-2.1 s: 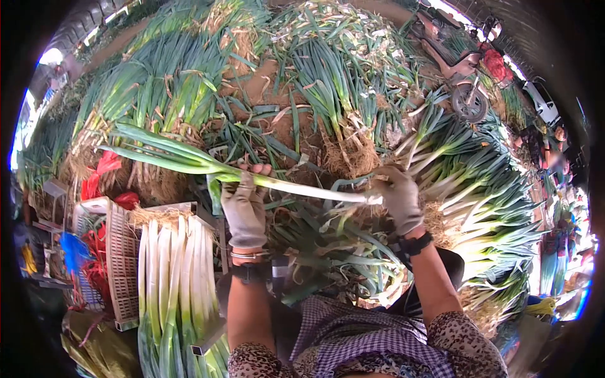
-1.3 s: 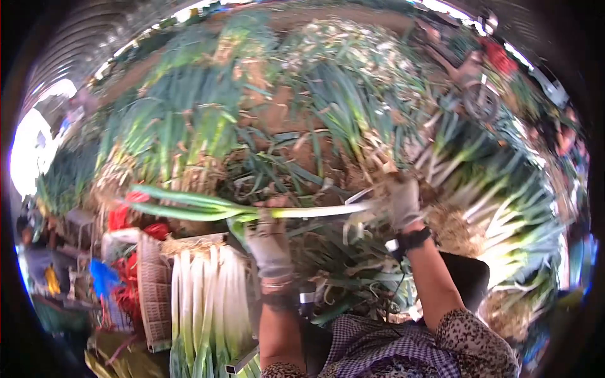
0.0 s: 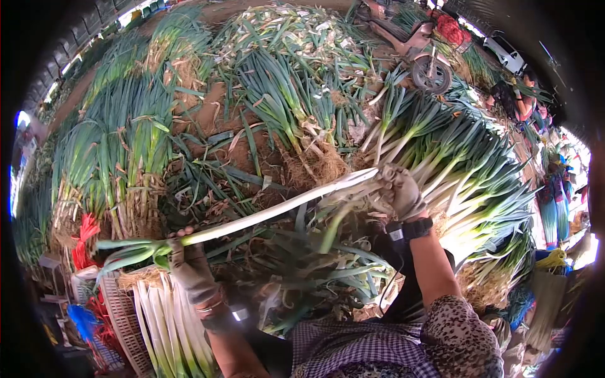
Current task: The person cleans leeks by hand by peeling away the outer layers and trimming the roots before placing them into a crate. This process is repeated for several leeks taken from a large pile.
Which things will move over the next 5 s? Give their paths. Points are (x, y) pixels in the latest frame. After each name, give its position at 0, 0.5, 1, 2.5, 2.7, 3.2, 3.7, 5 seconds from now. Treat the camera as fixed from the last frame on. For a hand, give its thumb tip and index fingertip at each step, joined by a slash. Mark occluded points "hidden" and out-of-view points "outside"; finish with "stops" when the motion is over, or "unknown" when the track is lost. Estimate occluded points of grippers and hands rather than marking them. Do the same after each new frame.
slender leek: (210, 234) (183, 234) (283, 238) hidden hidden hidden hidden hidden
thick leek with long green leaves: hidden hidden hidden (295, 129) (291, 136) (272, 190) (247, 245) (225, 238)
left hand: (171, 240)/(174, 234) (151, 255)/(156, 246) (218, 238)/(204, 227) (295, 257)/(294, 252) (275, 261)/(274, 251) (280, 255)/(281, 250) (226, 226)/(234, 220) (196, 231)/(198, 220)
right hand: (384, 168)/(377, 167) (382, 187)/(382, 185) (392, 218)/(400, 189) (323, 177)/(322, 170) (309, 185)/(315, 176) (302, 264)/(306, 262) (329, 325)/(327, 311) (219, 257)/(225, 225)

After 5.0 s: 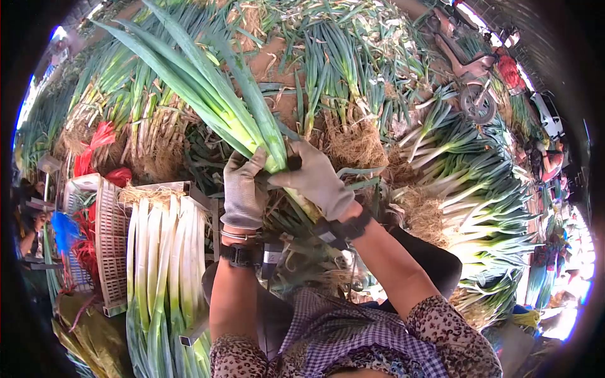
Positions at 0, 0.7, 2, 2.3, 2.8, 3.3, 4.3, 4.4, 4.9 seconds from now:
thick leek with long green leaves: (276, 170) (260, 172) (244, 182) (233, 184) (194, 190) (193, 183) (214, 163) (215, 163) (238, 165)
left hand: (259, 148)/(261, 138) (242, 162)/(243, 145) (236, 152)/(224, 152) (220, 152)/(205, 153) (165, 166)/(167, 160) (156, 169)/(162, 167) (203, 151)/(196, 153) (204, 152)/(197, 154) (218, 159)/(221, 150)
right hand: (271, 184)/(284, 155) (277, 178)/(276, 165) (290, 222)/(293, 218) (336, 236)/(336, 225) (397, 209)/(401, 209) (334, 166)/(325, 170) (275, 168)/(279, 156) (276, 167)/(282, 159) (217, 169)/(215, 145)

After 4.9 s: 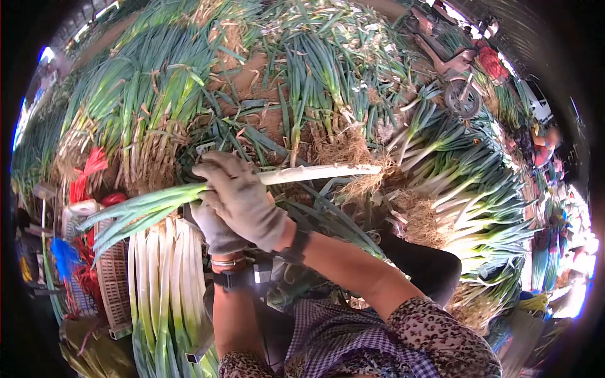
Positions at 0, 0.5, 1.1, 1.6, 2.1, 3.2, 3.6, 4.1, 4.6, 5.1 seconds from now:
thick leek with long green leaves: (227, 186) (222, 187) (222, 184) (231, 185) (217, 194) (218, 196) (324, 217) (137, 350) (138, 329) (138, 337)
left hand: (208, 183)/(210, 174) (201, 180)/(191, 179) (191, 185)/(193, 180) (199, 189)/(198, 176) (192, 174)/(191, 170) (206, 176)/(212, 176) (330, 230)/(323, 196) (122, 344)/(104, 345) (149, 349)/(139, 342) (142, 341)/(142, 338)
right hand: (206, 193)/(202, 171) (286, 174)/(299, 157) (348, 163)/(350, 143) (328, 172)/(333, 139) (352, 218)/(340, 188) (381, 220)/(378, 215) (402, 201)/(388, 192) (513, 195)/(487, 153) (272, 263)/(269, 258) (158, 274)/(147, 265)

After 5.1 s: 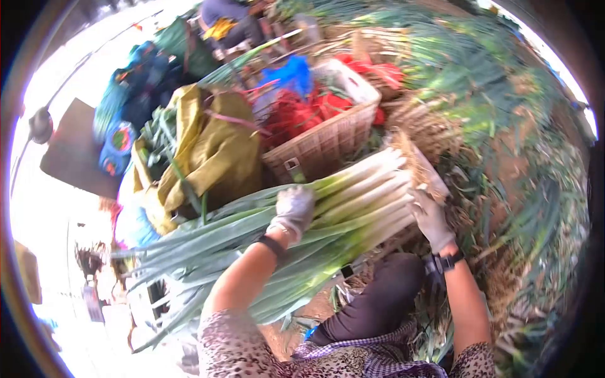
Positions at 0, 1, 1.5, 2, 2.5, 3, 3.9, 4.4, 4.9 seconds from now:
leek with a bent leaf: (503, 242) (503, 242) (503, 242) (503, 242) (503, 242) (505, 241) (494, 248) (479, 229) (485, 239)
left hand: (307, 201)/(306, 198) (188, 238)/(185, 240) (325, 242)/(325, 235) (370, 222)/(372, 210) (497, 283)/(499, 273) (491, 290)/(502, 281) (506, 241)/(506, 243) (495, 224)/(493, 218) (505, 231)/(506, 230)
right hand: (409, 206)/(409, 191) (354, 177)/(362, 158) (377, 194)/(384, 170) (422, 231)/(421, 217) (479, 288)/(479, 286) (481, 254)/(485, 256) (476, 307)/(486, 294) (485, 274)/(489, 267) (491, 247)/(500, 231)

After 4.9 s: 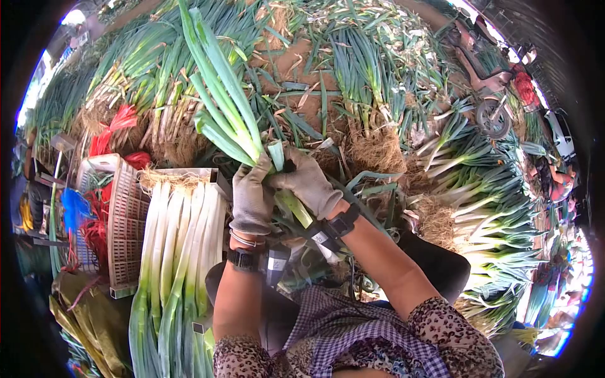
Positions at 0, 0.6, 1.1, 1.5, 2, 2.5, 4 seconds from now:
leek with a bent leaf: (267, 175) (246, 172) (262, 165) (266, 172) (263, 171) (266, 170) (230, 166)
left hand: (262, 156)/(269, 150) (235, 156)/(238, 153) (265, 159)/(260, 151) (271, 157)/(259, 153) (254, 162)/(254, 156) (265, 170)/(264, 161) (201, 156)/(221, 154)
right hand: (272, 180)/(269, 154) (340, 227)/(346, 189) (282, 193)/(288, 180) (286, 201)/(295, 192) (284, 197)/(290, 187) (295, 185)/(298, 175) (270, 183)/(265, 172)

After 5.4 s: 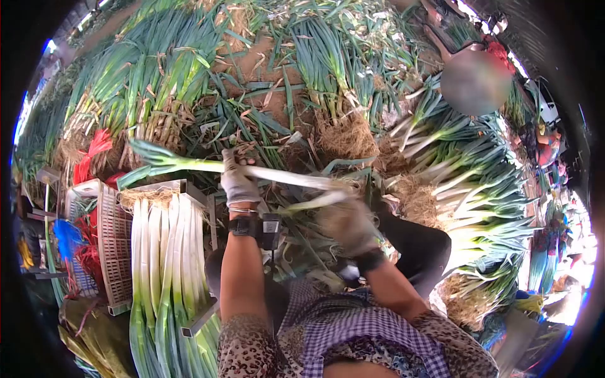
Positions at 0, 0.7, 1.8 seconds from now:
leek with a bent leaf: (232, 169) (227, 185) (115, 308)
left hand: (225, 149)/(235, 155) (218, 164)/(224, 171) (127, 329)/(104, 308)
right hand: (348, 194)/(328, 186) (359, 267)/(348, 243) (329, 214)/(320, 195)

